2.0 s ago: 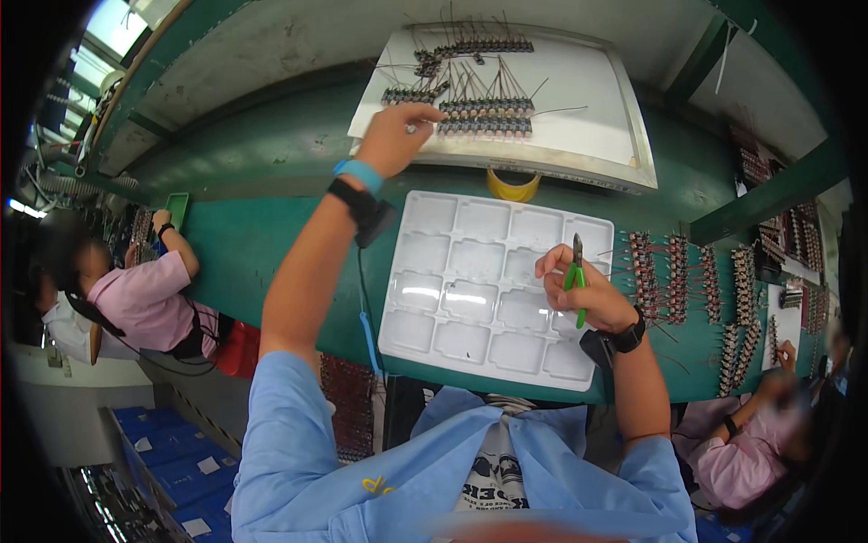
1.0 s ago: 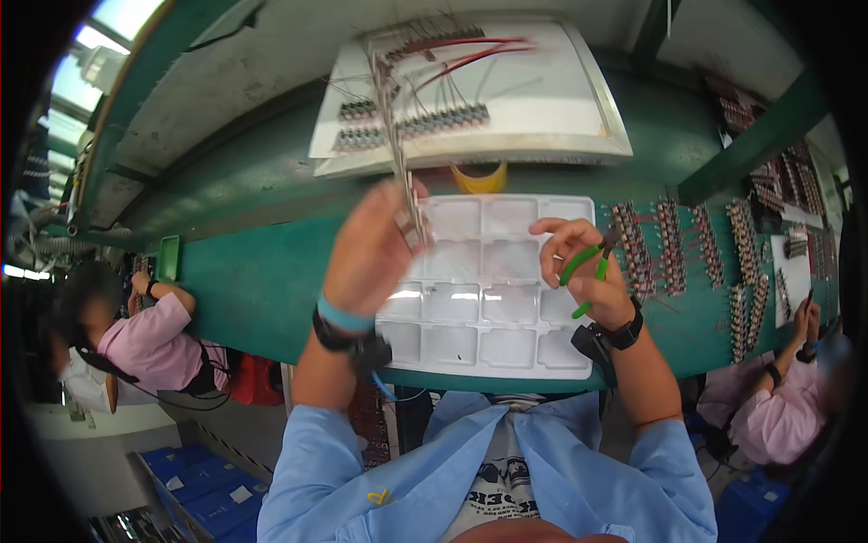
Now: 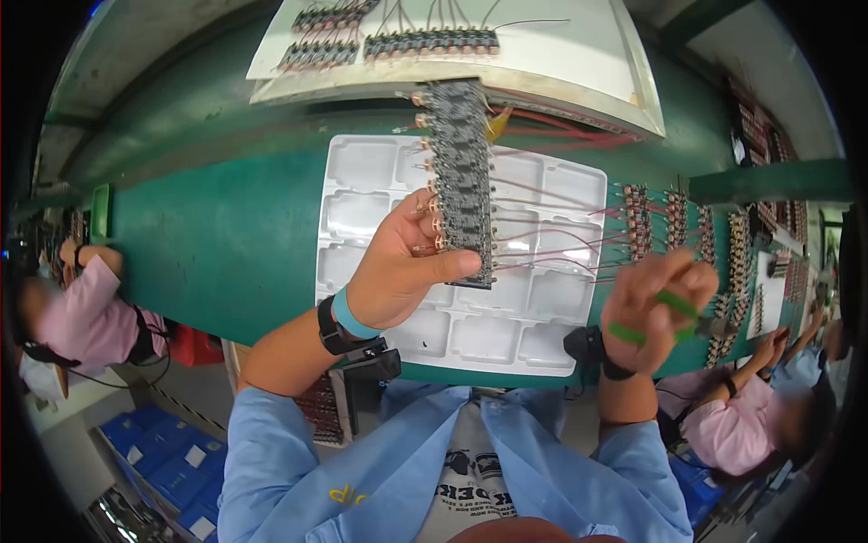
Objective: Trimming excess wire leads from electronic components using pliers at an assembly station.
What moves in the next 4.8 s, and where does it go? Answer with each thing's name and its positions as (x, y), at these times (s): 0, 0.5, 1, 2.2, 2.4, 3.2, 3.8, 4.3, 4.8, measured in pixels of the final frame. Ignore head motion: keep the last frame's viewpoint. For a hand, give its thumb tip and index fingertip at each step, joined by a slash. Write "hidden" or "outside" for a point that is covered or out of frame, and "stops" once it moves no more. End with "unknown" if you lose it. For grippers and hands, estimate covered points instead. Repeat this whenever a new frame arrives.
green-handled cutting pliers: (674, 319) (653, 296) (643, 248) (603, 246) (587, 253) (590, 252) (584, 251) (581, 251) (697, 290)
circuit board strip with red wires: (460, 183) (412, 190) (377, 215) (403, 223) (402, 228) (406, 229) (405, 227) (408, 228) (433, 296)
left hand: (464, 255)/(463, 192) (433, 261)/(444, 185) (451, 243)/(441, 204) (469, 269)/(459, 186) (469, 271)/(457, 185) (475, 276)/(464, 189) (469, 279)/(458, 192) (465, 278)/(456, 192) (412, 362)/(454, 340)
right hand: (658, 305)/(668, 273) (653, 342)/(630, 278) (623, 265)/(588, 184) (590, 264)/(574, 258) (563, 280)/(553, 270) (569, 274)/(557, 266) (562, 278)/(545, 267) (561, 281)/(544, 266) (705, 296)/(689, 270)

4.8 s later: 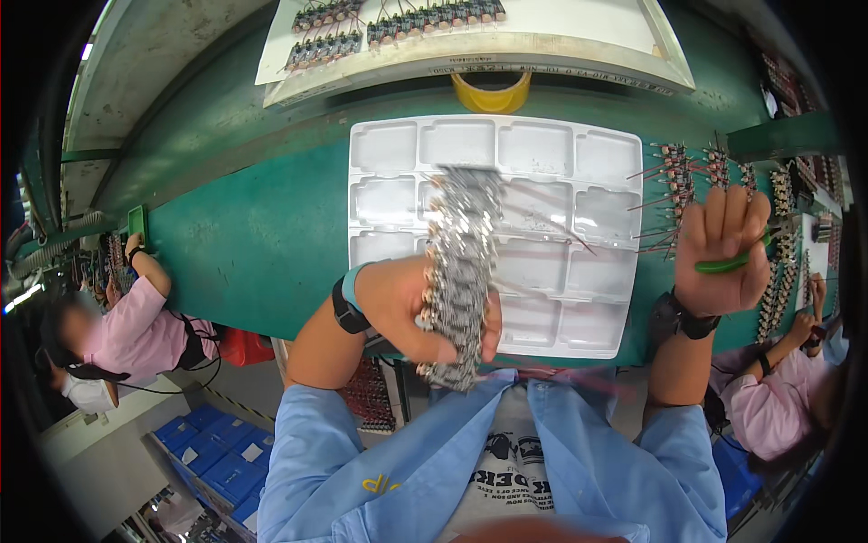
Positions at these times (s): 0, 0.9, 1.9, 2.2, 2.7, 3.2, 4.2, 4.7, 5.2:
green-handled cutting pliers: (743, 254) (608, 217) (570, 210) (572, 210) (564, 219) (563, 223) stops
circuit board strip with red wires: (462, 276) (473, 232) (411, 204) (411, 205) (418, 209) (424, 205) stops
left hand: (447, 346)/(490, 321) (498, 300)/(536, 212) (475, 220)/(491, 177) (477, 225)/(491, 177) (485, 230)/(500, 186) (492, 228)/(505, 190) stops
right hand: (752, 261)/(733, 231) (579, 256)/(563, 207) (587, 224)/(576, 176) (586, 222)/(584, 180) (579, 232)/(575, 189) (582, 237)/(571, 194) (576, 236)/(560, 188) (577, 240)/(560, 194) (584, 234)/(560, 187)

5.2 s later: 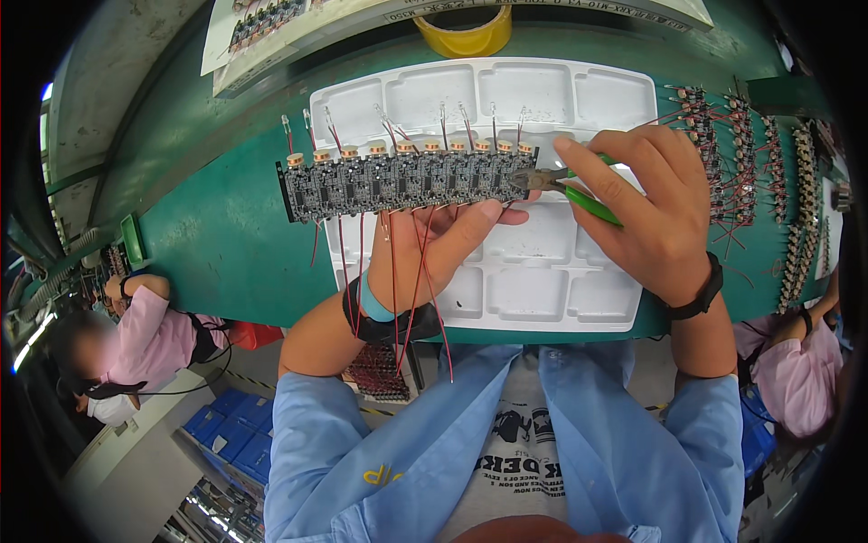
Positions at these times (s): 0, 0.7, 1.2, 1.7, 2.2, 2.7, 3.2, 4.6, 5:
circuit board strip with red wires: (407, 182) (416, 165) (422, 171) (424, 176) (426, 176) (427, 174) (428, 172) (435, 184) (437, 181)
left hand: (491, 203)/(506, 154) (492, 214)/(509, 181) (501, 218)/(516, 176) (506, 220)/(521, 174) (506, 219)/(519, 174) (505, 213)/(519, 170) (504, 213)/(520, 177) (508, 222)/(525, 175) (506, 230)/(520, 176)
right hand: (597, 198)/(567, 145) (592, 201)/(561, 155) (593, 211)/(563, 161) (588, 208)/(563, 156) (591, 213)/(563, 159) (592, 206)/(559, 151) (586, 205)/(560, 150) stops

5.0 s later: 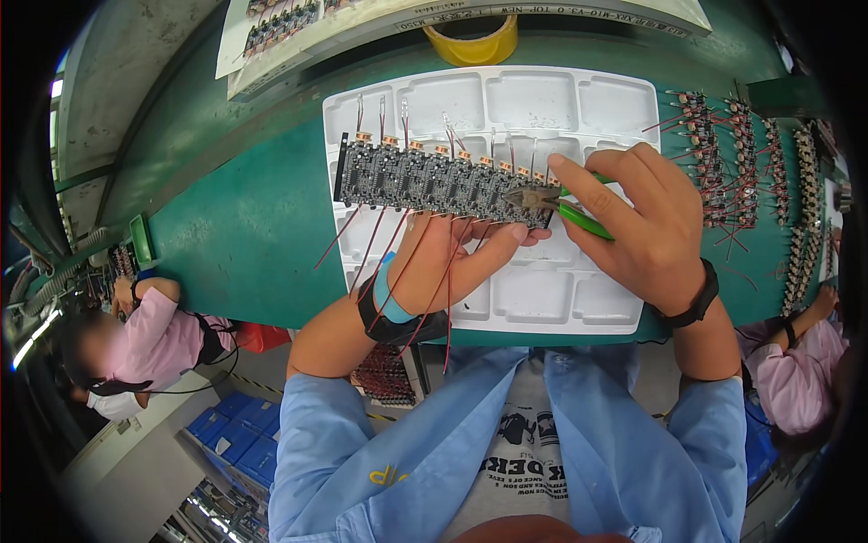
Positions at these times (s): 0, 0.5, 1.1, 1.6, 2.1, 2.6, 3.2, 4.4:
right hand: (586, 213)/(562, 163) (584, 214)/(560, 165) (575, 219)/(558, 159) (568, 219)/(559, 159) (578, 214)/(561, 156) (578, 215)/(562, 160) (575, 214)/(559, 158) (566, 217)/(558, 161)

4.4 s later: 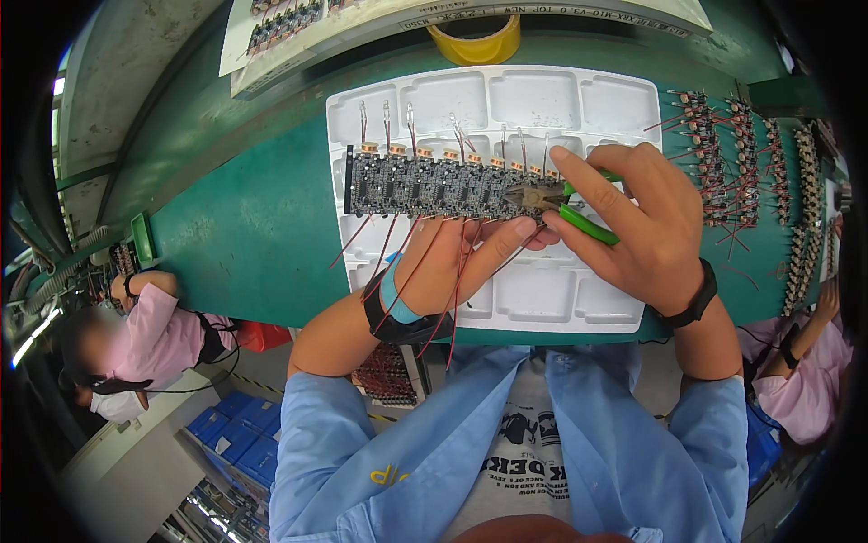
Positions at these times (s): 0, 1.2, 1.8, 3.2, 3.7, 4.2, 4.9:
left hand: (523, 227)/(540, 194) (524, 232)/(543, 204) (522, 228)/(537, 215) (525, 236)/(540, 218) (524, 237)/(538, 218) (522, 236)/(532, 214) (528, 239)/(532, 207)
right hand: (569, 216)/(562, 159) (567, 220)/(555, 162) (564, 219)/(554, 157) (564, 222)/(554, 166) (555, 223)/(555, 167) (552, 231)/(549, 163) (550, 228)/(554, 169)

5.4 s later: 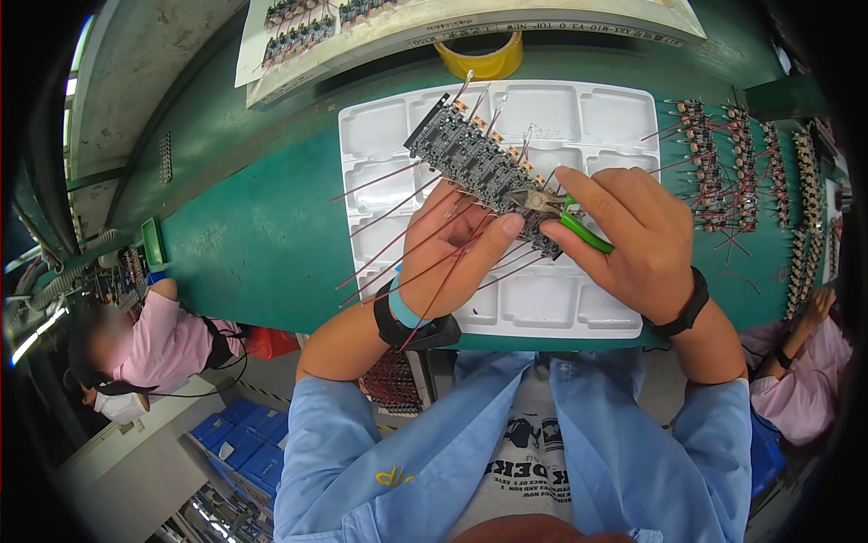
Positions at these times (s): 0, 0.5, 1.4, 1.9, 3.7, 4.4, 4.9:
green-handled cutting pliers: (562, 212) (563, 203) (566, 200) (567, 199) hidden (571, 193) hidden
circuit board strip with red wires: (491, 174) (498, 176) (500, 177) (504, 178) (516, 188) (518, 188) (526, 195)
left hand: (511, 230)/(500, 158) (516, 237)/(516, 175) (520, 238)/(519, 179) (523, 238)/(521, 182) (529, 245)/(532, 194) (530, 245)/(533, 190) (535, 253)/(539, 192)

